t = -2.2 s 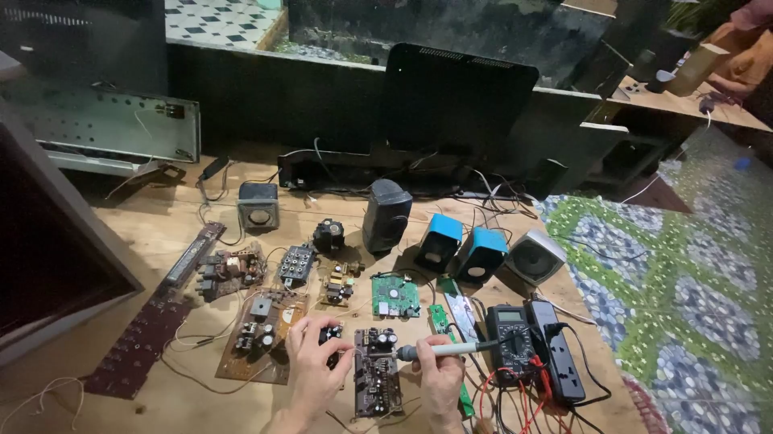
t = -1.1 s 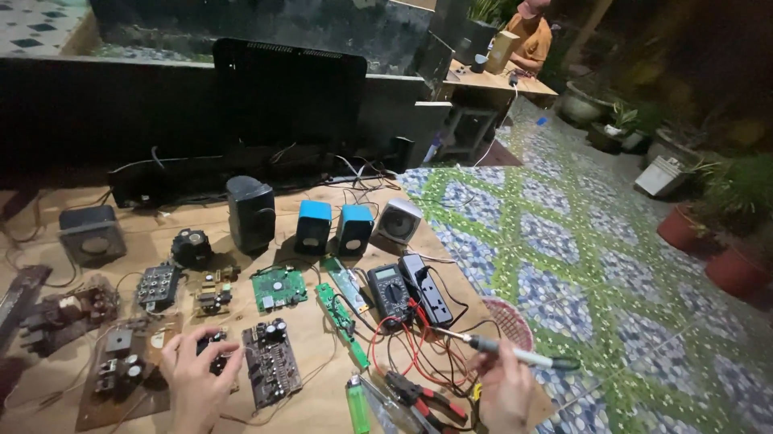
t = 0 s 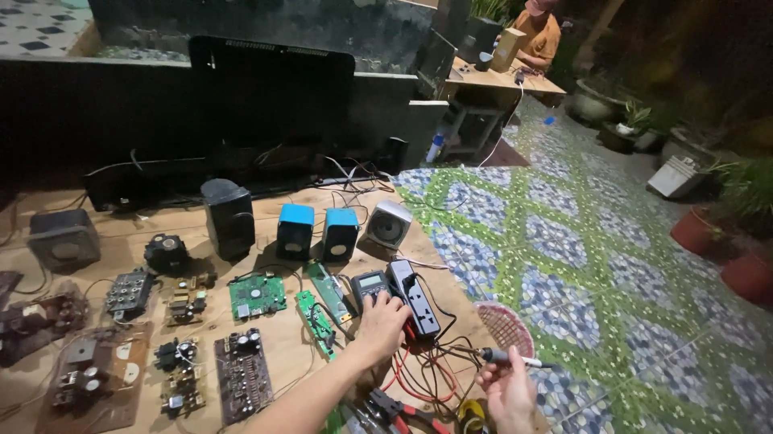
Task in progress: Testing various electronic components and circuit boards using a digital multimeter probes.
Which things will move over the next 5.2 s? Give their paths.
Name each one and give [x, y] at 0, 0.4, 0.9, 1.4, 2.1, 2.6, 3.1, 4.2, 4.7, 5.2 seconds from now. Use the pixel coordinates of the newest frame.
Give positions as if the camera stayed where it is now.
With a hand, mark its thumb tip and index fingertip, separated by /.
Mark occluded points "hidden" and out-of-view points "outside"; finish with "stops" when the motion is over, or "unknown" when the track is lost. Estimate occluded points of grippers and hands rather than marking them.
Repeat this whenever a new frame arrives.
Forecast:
soldering iron: [513, 359] [494, 360] [479, 366] [479, 388] stops
red test probe: [408, 332] [408, 332] [408, 332] [401, 327] [405, 318] [395, 291] [445, 281] [256, 302] [193, 298] [46, 335]
black test probe: hidden hidden hidden [381, 328] [373, 330] [335, 321] [291, 292] [234, 284] [169, 276] [23, 305]
red and black pliers: [402, 412] [402, 412] [402, 412] [402, 412] [402, 412] [402, 412] [402, 412] [397, 409] [393, 426] [369, 417]
left hand: [397, 326]/[408, 315] [375, 297]/[370, 279] [369, 291]/[375, 279] [382, 333]/[381, 327] [375, 336]/[377, 336] [347, 343]/[346, 336] [340, 328]/[339, 323] [305, 286]/[325, 282] [264, 269]/[287, 262] [154, 281]/[187, 266]
right hand: [513, 349]/[495, 354] [483, 352]/[466, 361] [478, 360]/[484, 398] [402, 336]/[410, 341] [404, 334]/[409, 344] [393, 305]/[397, 307] [423, 295]/[414, 298] [395, 429]/[404, 395] [400, 381]/[399, 390] [406, 331]/[399, 327]

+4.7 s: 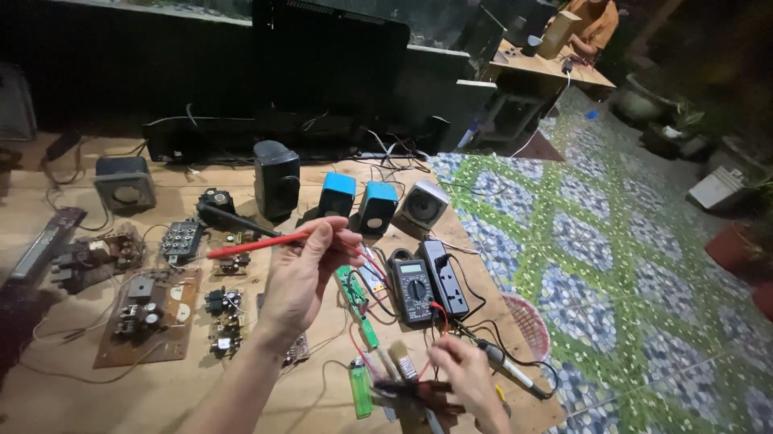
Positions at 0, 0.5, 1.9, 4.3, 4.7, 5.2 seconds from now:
black digital multimeter: [413, 289] [413, 289] [401, 283] [390, 296] [370, 306] [370, 306]
red test probe: [260, 245] [143, 259] [196, 344] [216, 355] [246, 348] [307, 261]
black test probe: [242, 222] [126, 229] [194, 328] [217, 332] [252, 335] [169, 336]
red and black pliers: [417, 392] [400, 379] [397, 362] stops
left hand: [326, 227]/[347, 223] [234, 223]/[262, 214] [254, 339]/[270, 341] [270, 354]/[277, 355] [303, 358]/[305, 353] [209, 332]/[234, 329]
right hand: [430, 352]/[427, 359] [447, 303]/[440, 299] [384, 308]/[413, 288] [399, 293]/[401, 292] [293, 347]/[298, 350] [332, 291]/[321, 280]

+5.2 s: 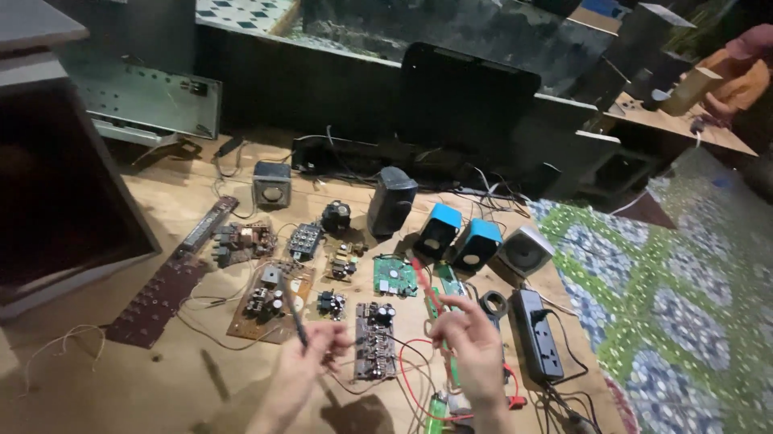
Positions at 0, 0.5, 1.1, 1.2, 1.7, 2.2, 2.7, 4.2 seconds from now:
red test probe: [426, 287] [544, 277] [409, 317] [406, 315] [405, 323] [402, 333] [395, 341] [394, 342]
black test probe: [298, 325] [220, 309] [294, 346] [295, 347] [305, 315] [315, 314] stops
left hand: [330, 331]/[348, 333] [242, 319]/[222, 286] [286, 369]/[311, 335] [290, 345]/[312, 336] [316, 316]/[323, 313] [319, 316]/[327, 314] [315, 317]/[321, 316] [313, 315]/[320, 316]
right hand: [445, 321]/[436, 307] [590, 302]/[575, 292] [425, 328]/[424, 322] [425, 323]/[419, 317] [410, 329]/[410, 320] [402, 334]/[399, 337] [389, 342]/[385, 337] [388, 341]/[386, 339]

